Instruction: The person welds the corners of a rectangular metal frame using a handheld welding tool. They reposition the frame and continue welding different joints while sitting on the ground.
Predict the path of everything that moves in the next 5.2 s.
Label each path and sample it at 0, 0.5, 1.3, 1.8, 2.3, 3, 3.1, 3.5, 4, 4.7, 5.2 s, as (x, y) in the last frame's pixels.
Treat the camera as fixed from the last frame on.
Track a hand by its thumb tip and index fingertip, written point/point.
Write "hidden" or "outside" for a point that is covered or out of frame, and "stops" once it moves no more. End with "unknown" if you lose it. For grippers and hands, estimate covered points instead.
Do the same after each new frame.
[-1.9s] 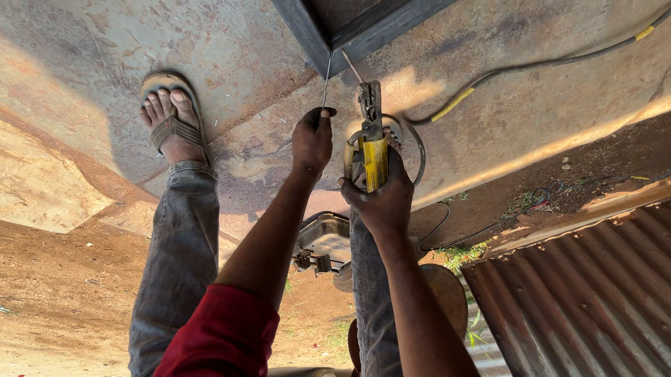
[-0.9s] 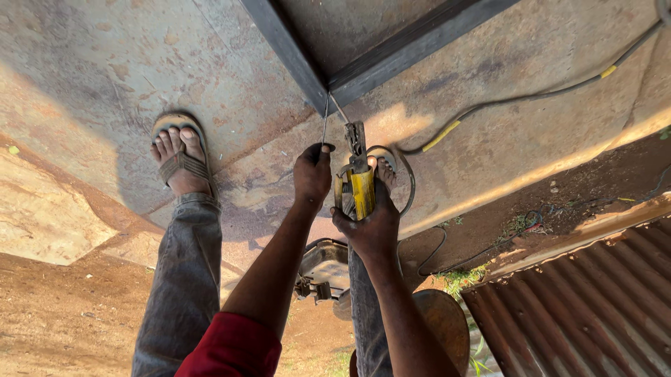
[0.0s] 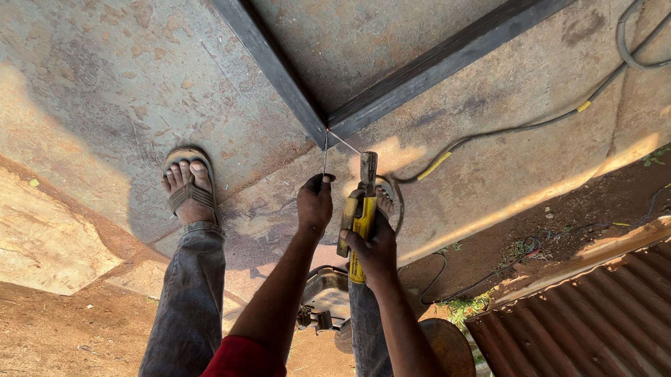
yellow welding electrode holder: (364, 212) (372, 209) (358, 203) (358, 203) (360, 202) (360, 202) (361, 203) (361, 202) (373, 198) (362, 201) (360, 202)
right hand: (340, 234)/(351, 214) (349, 229)/(358, 212) (337, 241)/(372, 200) (338, 239)/(370, 200) (340, 240)/(365, 204) (338, 238)/(365, 202) (339, 239)/(364, 203) (338, 237)/(365, 203) (345, 229)/(372, 200) (340, 234)/(361, 202) (338, 236)/(361, 205)

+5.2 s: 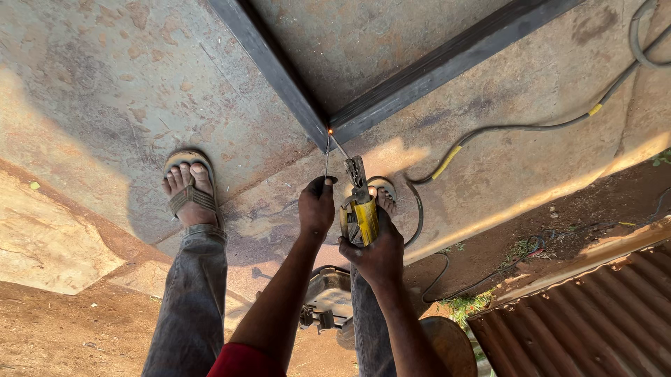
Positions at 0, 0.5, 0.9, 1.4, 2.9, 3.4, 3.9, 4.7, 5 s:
yellow welding electrode holder: (363, 207) (362, 207) (364, 207) (379, 205) (375, 203) (362, 207) (363, 207) (385, 213) (392, 226)
thin metal filler rod: (326, 169) (326, 168) (326, 169) (325, 168) (322, 168) (323, 170) (323, 173) (277, 259) (298, 306)
left hand: (329, 181)/(333, 180) (328, 181)/(335, 179) (329, 181)/(333, 180) (329, 180)/(333, 180) (323, 179)/(323, 180) (322, 181)/(322, 184) (324, 180)/(325, 192) (278, 255)/(288, 254) (301, 318)/(314, 320)
right hand: (340, 242)/(363, 211) (341, 240)/(363, 209) (342, 240)/(364, 209) (350, 233)/(372, 207) (349, 233)/(370, 205) (342, 240)/(362, 211) (342, 240)/(359, 211) (359, 244)/(382, 214) (367, 256)/(397, 228)

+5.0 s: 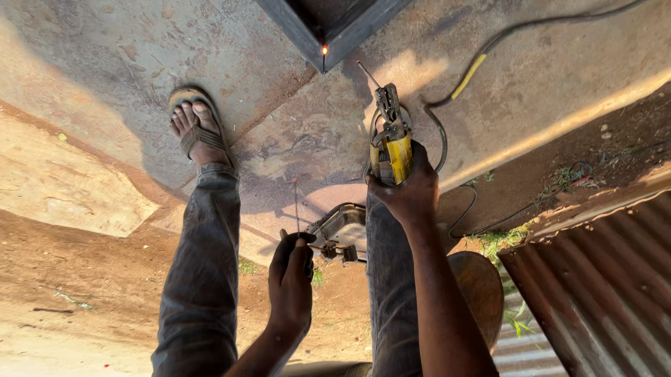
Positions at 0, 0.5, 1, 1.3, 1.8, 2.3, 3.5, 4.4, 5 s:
yellow welding electrode holder: (395, 143) (652, 332) outside outside hidden hidden hidden hidden hidden
thin metal filler rod: (298, 225) (176, 267) hidden hidden hidden hidden hidden hidden hidden
left hand: (300, 236)/(315, 239) (176, 309)/(208, 280) unknown
right hand: (369, 177)/(401, 145) (601, 363)/(636, 335) outside unknown

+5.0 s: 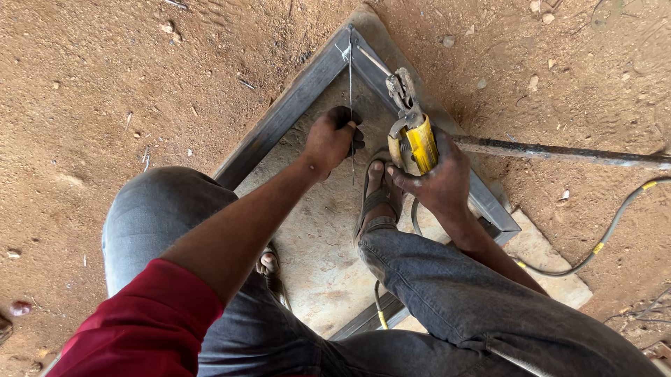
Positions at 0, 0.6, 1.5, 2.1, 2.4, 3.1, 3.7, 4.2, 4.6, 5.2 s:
yellow welding electrode holder: (415, 127) (413, 127) (406, 132) (404, 133) (405, 133) (406, 132) (412, 134) (403, 134) (404, 134) (453, 153)
thin metal filler rod: (351, 108) (351, 107) (349, 106) (347, 116) (347, 119) (347, 119) (348, 119) (348, 121) (347, 123) (381, 137)
left hand: (353, 122)/(360, 120) (352, 123)/(359, 122) (348, 124)/(357, 124) (350, 124)/(358, 124) (349, 125)/(356, 126) (349, 124)/(358, 125) (350, 125)/(358, 125) (350, 125)/(359, 124) (349, 128)/(356, 130) (372, 153)/(379, 145)
right hand: (388, 170)/(418, 131) (386, 170)/(418, 129) (384, 175)/(414, 136) (383, 176)/(416, 133) (384, 175)/(415, 132) (382, 174)/(413, 132) (388, 174)/(415, 136) (383, 176)/(410, 138) (381, 174)/(410, 138) (417, 184)/(449, 159)

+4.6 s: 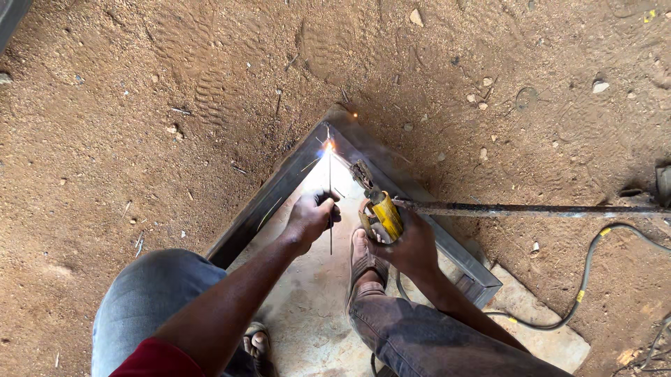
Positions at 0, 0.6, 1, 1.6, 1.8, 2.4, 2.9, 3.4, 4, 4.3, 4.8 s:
yellow welding electrode holder: (380, 204) (423, 217) (539, 294) outside outside outside (487, 370) (486, 359) (480, 345) stops
thin metal filler rod: (330, 197) (361, 207) (451, 243) (465, 301) (467, 296) (465, 287) (469, 289) (468, 287) (468, 288) (466, 292) (472, 290)
left hand: (332, 201)/(339, 202) (354, 222)/(360, 214) (442, 251)/(438, 245) (454, 304)/(453, 296) (457, 299)/(456, 294) (455, 293)/(452, 289) (465, 292)/(461, 289) (462, 292)/(459, 291) (463, 292)/(459, 290) (466, 295)/(459, 291) (468, 295)/(462, 291)
right hand: (364, 240)/(385, 207) (397, 247)/(421, 223) (495, 303)/(524, 291) outside outside outside (463, 374)/(490, 376) (460, 368)/(490, 367) (457, 356)/(491, 356) stops

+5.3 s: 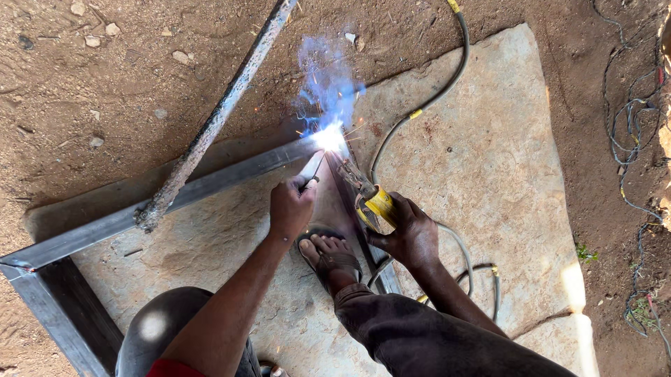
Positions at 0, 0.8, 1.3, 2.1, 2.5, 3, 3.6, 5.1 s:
yellow welding electrode holder: (375, 198) (381, 197) (378, 197) (386, 189) (378, 190) (375, 198) (373, 195) (469, 174)
thin metal filler rod: (316, 173) (323, 177) (318, 180) (314, 181) (312, 180) (311, 183) (313, 181) (244, 174)
left hand: (314, 181)/(313, 180) (322, 184)/(322, 184) (316, 189)/(320, 193) (314, 189)/(313, 197) (311, 189)/(312, 196) (311, 189)/(309, 196) (309, 188)/(310, 189) (260, 182)/(248, 154)
right hand: (367, 234)/(390, 193) (368, 232)/(394, 193) (363, 234)/(390, 194) (368, 224)/(392, 191) (363, 225)/(388, 189) (361, 226)/(386, 190) (361, 227)/(383, 193) (450, 199)/(476, 177)

